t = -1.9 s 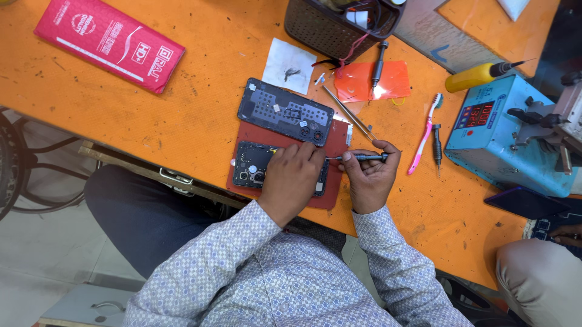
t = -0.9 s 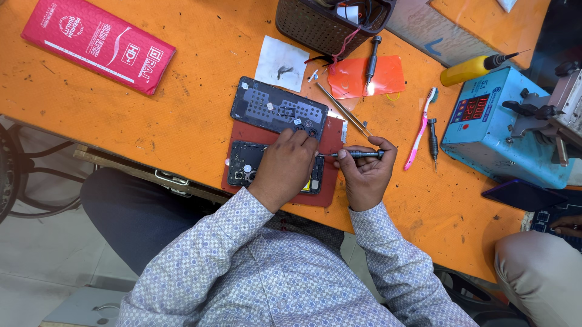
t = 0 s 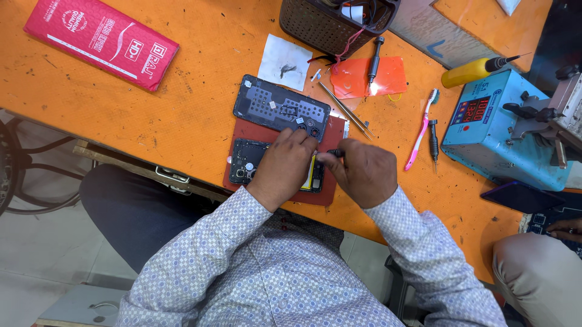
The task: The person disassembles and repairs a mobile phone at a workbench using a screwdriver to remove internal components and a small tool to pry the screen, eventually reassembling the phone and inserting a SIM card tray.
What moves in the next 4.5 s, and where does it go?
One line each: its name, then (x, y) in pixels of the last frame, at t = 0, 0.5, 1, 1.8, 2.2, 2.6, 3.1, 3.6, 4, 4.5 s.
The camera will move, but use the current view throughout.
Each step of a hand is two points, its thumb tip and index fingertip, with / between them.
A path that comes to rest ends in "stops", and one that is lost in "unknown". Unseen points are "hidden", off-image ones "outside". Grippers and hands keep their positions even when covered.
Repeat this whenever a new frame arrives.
dark grey precision screwdriver: (336, 153) (351, 147) (363, 156) (361, 171) (364, 171) (366, 170) (366, 171) (365, 171) (361, 172) (336, 169)
left hand: (306, 158)/(310, 150) (312, 156)/(310, 150) (302, 168)/(310, 154) (308, 190)/(316, 169) (308, 190)/(316, 168) (308, 189)/(316, 168) (309, 191)/(317, 169) (307, 191)/(312, 171) (307, 192)/(311, 171) (314, 198)/(313, 173)
right hand: (322, 162)/(340, 149) (336, 151)/(357, 130) (346, 156)/(374, 140) (346, 168)/(374, 156) (350, 167)/(378, 157) (352, 165)/(378, 156) (353, 165)/(379, 156) (351, 166)/(377, 156) (346, 168)/(373, 157) (326, 179)/(340, 165)

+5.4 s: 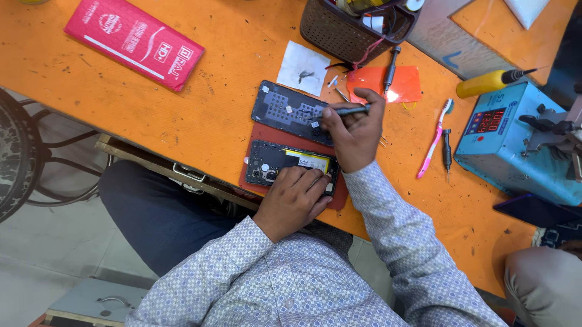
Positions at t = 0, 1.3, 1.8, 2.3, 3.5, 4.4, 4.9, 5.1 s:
dark grey precision screwdriver: (347, 111) (376, 180) (374, 179) (375, 181) (353, 179) (334, 108) (378, 168) (376, 170)
left hand: (328, 201)/(327, 178) (325, 197)/(329, 179) (326, 198)/(326, 178) (326, 199)/(326, 179) (325, 201)/(326, 180) (326, 197)/(322, 177) (335, 177)/(337, 162) (332, 178)/(334, 171)
right hand: (328, 110)/(355, 93) (363, 176)/(390, 165) (361, 177)/(388, 165) (361, 178)/(388, 167) (344, 185)/(362, 172) (315, 112)/(340, 90) (366, 167)/(390, 153) (364, 169)/(387, 154)

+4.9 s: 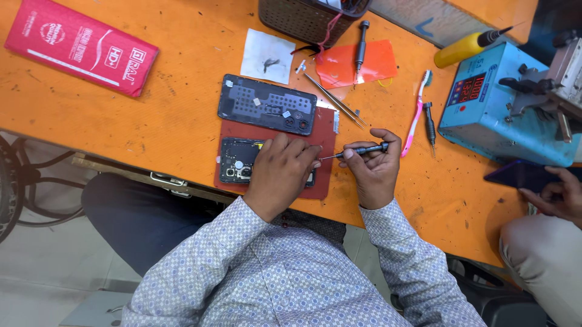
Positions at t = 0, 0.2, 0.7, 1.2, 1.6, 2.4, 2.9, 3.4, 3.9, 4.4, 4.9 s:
dark grey precision screwdriver: (362, 151) (360, 153) (352, 167) (350, 169) (344, 179) (324, 186) (331, 180) (343, 178) (344, 179) (336, 183) (319, 185)
left hand: (316, 165)/(317, 150) (314, 167)/(315, 160) (297, 186)/(299, 178) (295, 187)/(297, 176) (296, 187)/(296, 177) (298, 190)/(294, 185) (295, 187)/(296, 182) (298, 186)/(298, 180) (296, 190)/(296, 170) (292, 186)/(295, 171) (294, 190)/(295, 174)
right hand: (349, 151)/(373, 133) (347, 153)/(370, 135) (339, 172)/(360, 149) (338, 174)/(358, 150) (329, 186)/(340, 168) (319, 194)/(328, 176) (315, 192)/(332, 174) (326, 182)/(352, 163) (327, 185)/(351, 162) (321, 189)/(343, 171) (312, 193)/(324, 172)

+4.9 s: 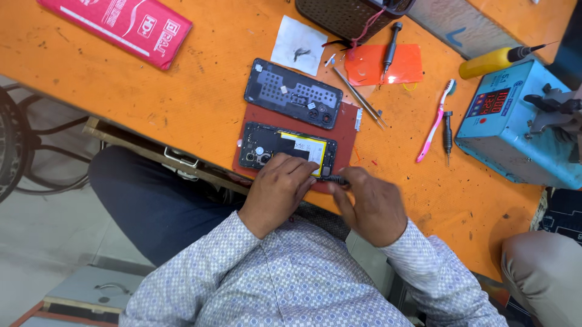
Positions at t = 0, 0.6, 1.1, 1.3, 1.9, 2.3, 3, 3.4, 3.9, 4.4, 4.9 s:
dark grey precision screwdriver: (337, 180) (362, 140) (309, 70) (332, 92) (359, 132) (373, 147) (373, 148) (353, 159) (361, 253) (382, 260) (338, 175)
left hand: (312, 183)/(315, 167) (314, 184)/(315, 167) (311, 185)/(313, 170) (303, 167)/(297, 156) (306, 154)/(302, 147) (316, 192)/(320, 185) (315, 194)/(318, 186) (319, 194)/(320, 188) (332, 287)/(337, 284) (354, 294)/(355, 290) (295, 184)/(291, 177)
right hand: (329, 187)/(344, 167) (343, 146)/(365, 121) (289, 74)/(314, 51) (311, 95)/(338, 72) (343, 132)/(366, 114) (358, 149)/(383, 131) (358, 151)/(385, 134) (341, 161)/(358, 149) (358, 259)/(365, 238) (377, 267)/(384, 250) (323, 181)/(346, 158)

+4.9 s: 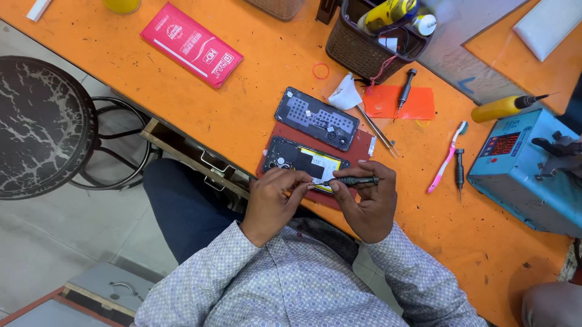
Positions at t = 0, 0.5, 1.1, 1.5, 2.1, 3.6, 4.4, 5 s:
dark grey precision screwdriver: (353, 181) (351, 177) (333, 176) (339, 172) (341, 173) (301, 148) (357, 135) (393, 127)
left hand: (310, 186)/(307, 180) (306, 186)/(302, 178) (295, 184)/(292, 176) (294, 179)/(289, 173) (295, 180)/(292, 173) (266, 180)/(249, 155) (266, 183)/(259, 162) (265, 184)/(259, 161)
right hand: (337, 186)/(361, 165) (334, 181)/(359, 157) (317, 181)/(338, 158) (323, 177)/(346, 153) (325, 179)/(348, 155) (285, 154)/(301, 130) (260, 164)/(269, 142) (388, 133)/(399, 109)

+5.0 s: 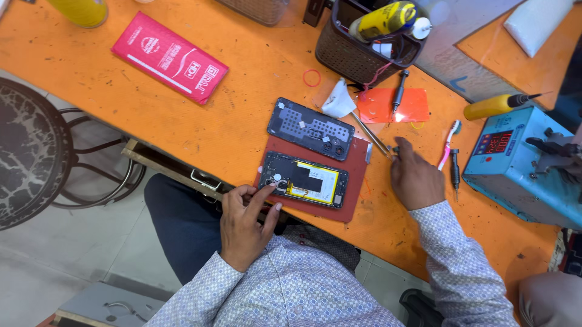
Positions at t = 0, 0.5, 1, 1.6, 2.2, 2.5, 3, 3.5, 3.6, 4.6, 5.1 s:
dark grey precision screwdriver: (396, 151) (416, 157) (440, 165) stops
blue and yellow rotary tool with metal shaft: (384, 20) (396, 15) (404, 195) (379, 204) (389, 237) (387, 231) (405, 212) (404, 202) (402, 201) (386, 197) (379, 194)
left hand: (277, 207)/(272, 185) (280, 211)/(275, 184) (278, 210)/(272, 185) (287, 211)/(284, 195) (336, 204)/(330, 167) (334, 210)/(326, 171) (334, 210)/(326, 173) stops
right hand: (392, 157)/(400, 135) (382, 28)/(407, 15) (410, 203)/(392, 177) (385, 216)/(368, 187) (384, 249)/(385, 214) (383, 241)/(384, 207) (405, 227)/(391, 192) (406, 216)/(389, 185) (405, 215)/(387, 184) (390, 211)/(372, 179) (383, 207)/(366, 177)

